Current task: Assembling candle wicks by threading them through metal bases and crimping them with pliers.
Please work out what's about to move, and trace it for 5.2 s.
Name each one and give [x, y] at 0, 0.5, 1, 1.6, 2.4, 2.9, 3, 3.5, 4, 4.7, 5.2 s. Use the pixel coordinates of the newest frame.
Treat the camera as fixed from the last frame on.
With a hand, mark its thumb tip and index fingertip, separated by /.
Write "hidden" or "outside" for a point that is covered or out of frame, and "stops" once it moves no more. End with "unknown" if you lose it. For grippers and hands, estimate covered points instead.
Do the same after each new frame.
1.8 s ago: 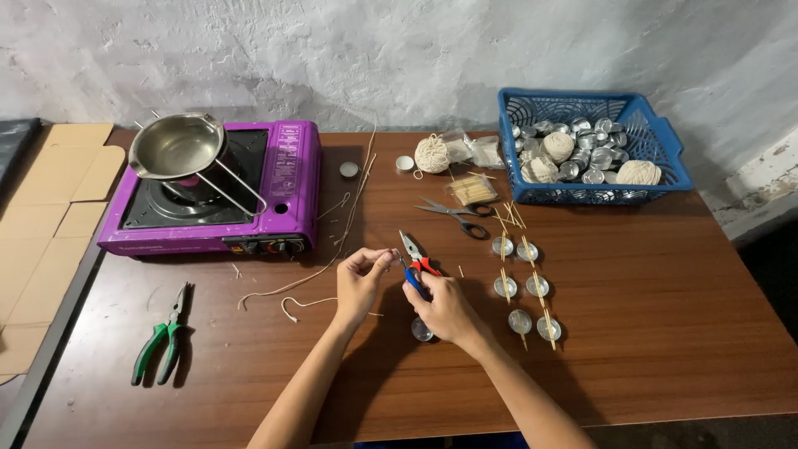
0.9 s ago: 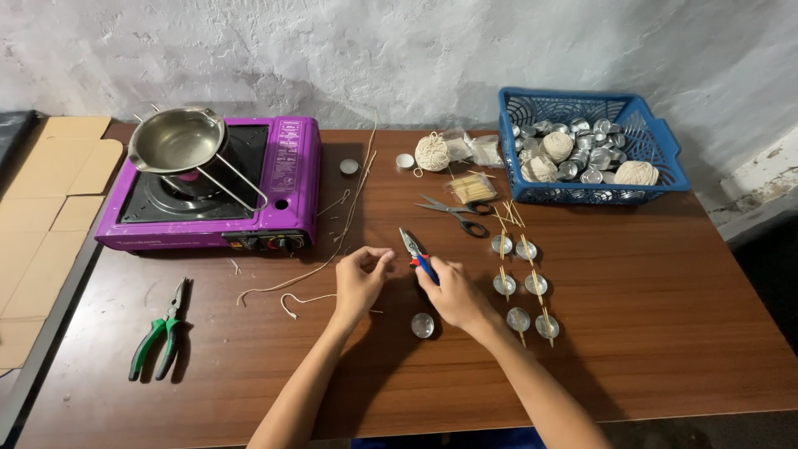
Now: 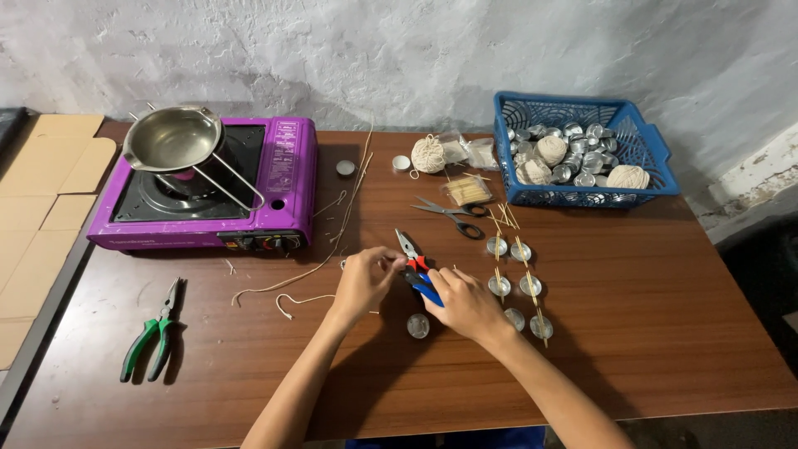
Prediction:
blue-handled cutters: [425, 287] [431, 230] [419, 224] [428, 225] stops
left hand: [406, 262]/[405, 259] [387, 274]/[380, 269] [387, 287]/[385, 283] [386, 293]/[371, 272] [393, 278]/[386, 275] [395, 273]/[389, 269] [395, 272]/[389, 269] [395, 272]/[390, 268] [395, 272]/[388, 269] [392, 265]/[391, 263] [412, 265]/[411, 264]
right hand: [420, 299]/[430, 280] [426, 245]/[440, 230] [413, 235]/[428, 219] [403, 280]/[398, 272] [400, 271]/[407, 268] [445, 195]/[447, 195] [446, 193]/[449, 195] [450, 189]/[451, 195] [449, 188]/[449, 193] [438, 184]/[443, 186] [420, 252]/[419, 252]

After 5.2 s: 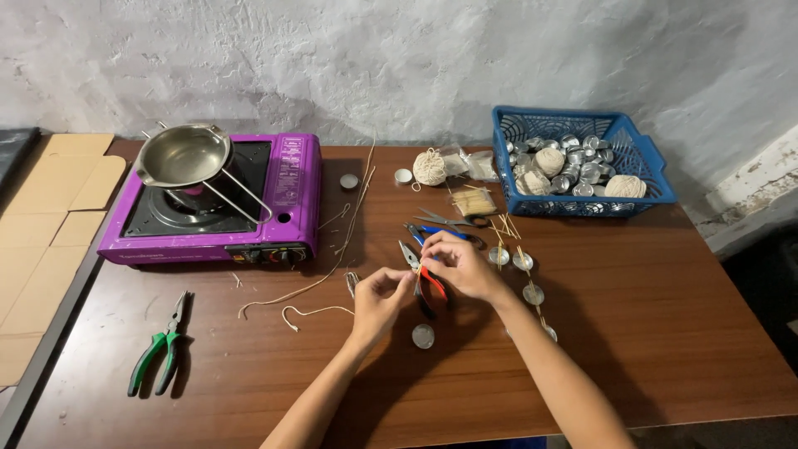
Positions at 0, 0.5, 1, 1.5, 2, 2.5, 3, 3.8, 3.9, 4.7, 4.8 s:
pair of wooden toothpicks: [418, 277] [415, 273] [403, 266] [396, 261] [408, 269] [423, 276] [425, 282] stops
left hand: [415, 276]/[414, 274] [419, 280]/[414, 278] [408, 273]/[403, 269] [400, 271]/[395, 267] [413, 273]/[408, 269] [427, 282]/[423, 280] [426, 281]/[425, 276] [429, 289]/[428, 283] stops
right hand: [422, 262]/[421, 263] [418, 266]/[418, 263] [416, 261]/[416, 243] [496, 197]/[492, 195] [448, 275]/[446, 262] [424, 280]/[421, 276] [429, 287]/[424, 285] stops

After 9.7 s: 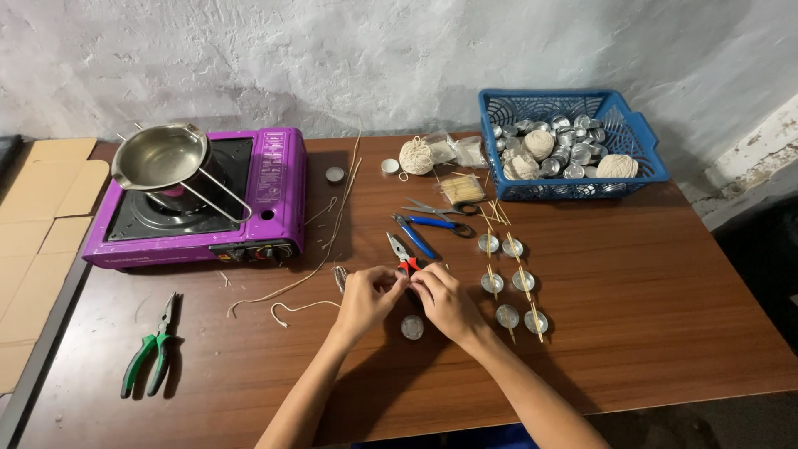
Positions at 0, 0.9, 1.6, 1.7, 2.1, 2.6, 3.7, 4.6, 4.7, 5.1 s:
red and black pliers: [407, 261] [407, 261] [407, 261] [407, 261] [407, 261] [407, 261] [407, 261] [412, 259] [415, 259] [433, 274]
pair of wooden toothpicks: [409, 279] [399, 290] [409, 283] [409, 283] [409, 285] [408, 284] [408, 270] [393, 258] stops
left hand: [407, 282]/[403, 280] [401, 290]/[401, 292] [410, 286]/[403, 266] [411, 286]/[404, 267] [409, 287]/[400, 265] [409, 287]/[396, 272] [412, 272]/[411, 268] [391, 267]/[387, 248] [388, 267]/[382, 247] [386, 267]/[378, 245]
right hand: [415, 284]/[412, 283] [409, 295]/[403, 295] [410, 281]/[411, 280] [409, 281]/[410, 280] [412, 285]/[410, 285] [410, 283]/[409, 284] [411, 275]/[410, 271] [414, 288]/[424, 269] [419, 285]/[429, 275] [452, 290]/[452, 302]

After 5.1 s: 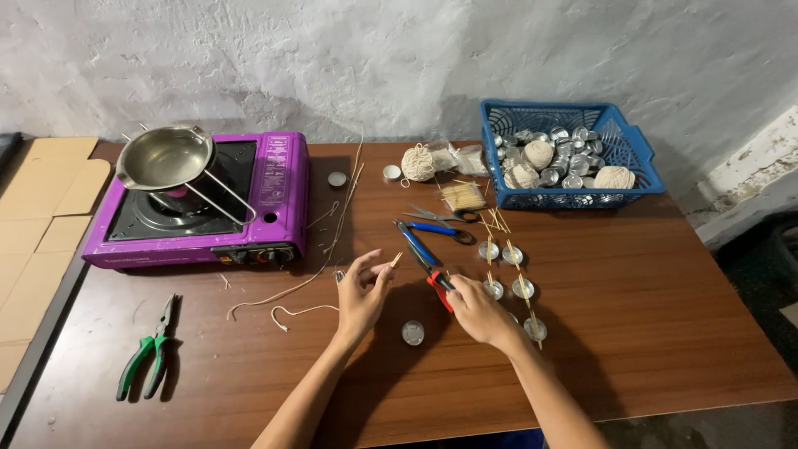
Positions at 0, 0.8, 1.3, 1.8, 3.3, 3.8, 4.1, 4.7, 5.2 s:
red and black pliers: [436, 279] [422, 287] stops
left hand: [390, 271]/[382, 249] [393, 273]/[381, 251] [396, 274]/[383, 256] [399, 267]/[401, 266] stops
right hand: [455, 295]/[455, 307] [439, 314]/[440, 314] [422, 301]/[426, 305] [424, 297]/[426, 297] [420, 301]/[433, 314] stops

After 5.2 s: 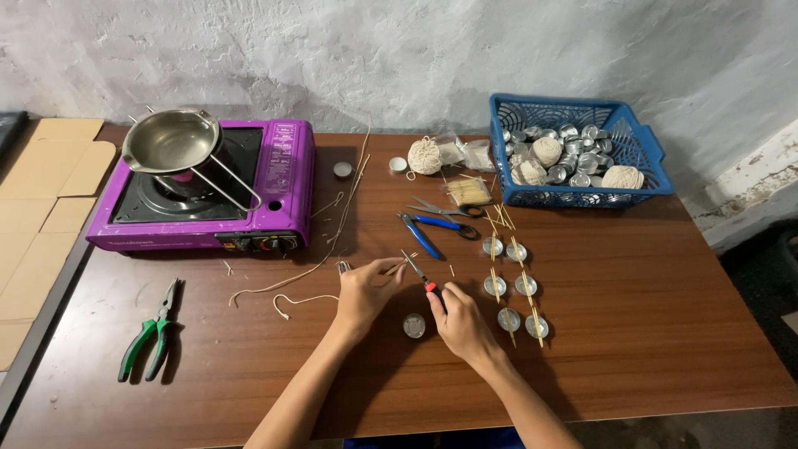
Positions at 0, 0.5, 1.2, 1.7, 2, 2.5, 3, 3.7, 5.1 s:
left hand: [406, 269]/[404, 263] [403, 265]/[405, 261] [402, 261]/[407, 255] [408, 267]/[411, 260] [403, 263]/[405, 256] [402, 264]/[405, 257] [402, 264]/[405, 257] [401, 264]/[404, 257] [395, 257]/[400, 252]

